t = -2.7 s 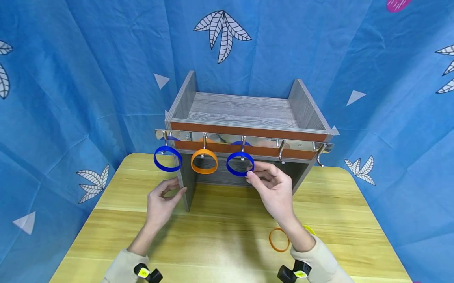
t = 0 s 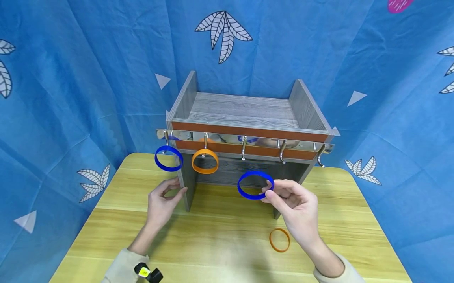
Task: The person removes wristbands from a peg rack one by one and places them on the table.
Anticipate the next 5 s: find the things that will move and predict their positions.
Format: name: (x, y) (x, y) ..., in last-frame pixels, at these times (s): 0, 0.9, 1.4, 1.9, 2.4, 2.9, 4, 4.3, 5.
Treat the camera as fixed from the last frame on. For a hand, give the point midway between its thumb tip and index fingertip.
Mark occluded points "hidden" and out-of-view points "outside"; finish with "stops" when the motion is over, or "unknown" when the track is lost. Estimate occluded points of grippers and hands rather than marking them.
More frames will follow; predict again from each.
blue wristband: (255, 185) (253, 215) (254, 227) (251, 233) (248, 236) (246, 237) stops
right hand: (268, 190) (264, 216) (264, 228) (261, 232) (257, 234) (254, 234) (255, 233) (256, 234) (262, 231)

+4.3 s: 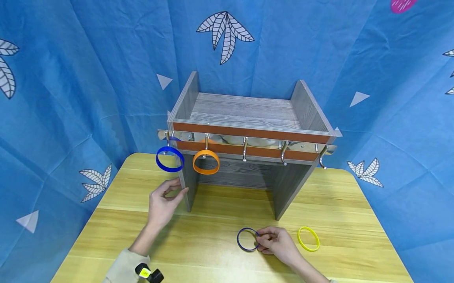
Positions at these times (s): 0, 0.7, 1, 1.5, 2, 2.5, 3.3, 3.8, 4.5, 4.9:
right hand: (257, 235) (263, 232) (263, 225) (255, 211) (245, 197) (239, 185) (224, 171) (220, 167) (216, 169) (216, 169)

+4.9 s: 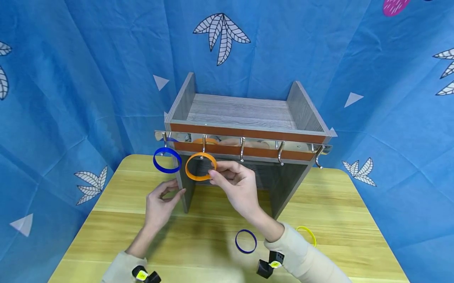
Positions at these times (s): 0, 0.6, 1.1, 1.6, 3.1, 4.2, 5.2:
orange wristband: (201, 167) (201, 169) (205, 172) (213, 184) (225, 213) (220, 228) (216, 237)
right hand: (213, 170) (215, 169) (219, 173) (226, 183) (235, 210) (228, 222) (222, 231)

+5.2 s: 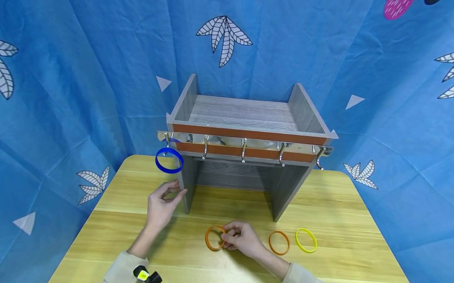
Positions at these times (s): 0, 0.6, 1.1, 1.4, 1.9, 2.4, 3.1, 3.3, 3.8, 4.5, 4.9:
right hand: (223, 232) (225, 233) (227, 234) (230, 233) (244, 225) (267, 219) (299, 202) (303, 196) (304, 187) (299, 186) (299, 186)

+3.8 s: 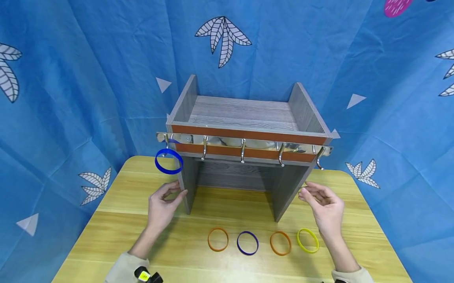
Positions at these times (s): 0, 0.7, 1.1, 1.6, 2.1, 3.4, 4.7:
blue wristband: (169, 161) (169, 161) (169, 161) (169, 161) (169, 161) (170, 163) (169, 178)
left hand: (187, 187) (187, 187) (182, 185) (168, 173) (161, 166) (162, 164) (160, 178)

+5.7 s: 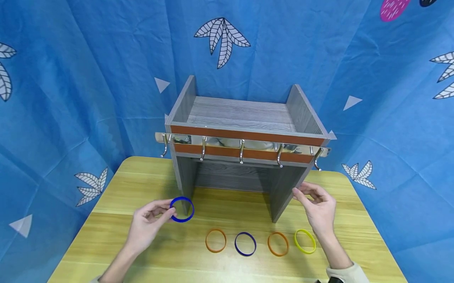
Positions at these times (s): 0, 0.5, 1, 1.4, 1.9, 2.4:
blue wristband: (182, 209) (186, 220) (187, 225) (188, 234) (189, 238) (188, 239)
left hand: (176, 207) (182, 217) (185, 222) (186, 229) stops

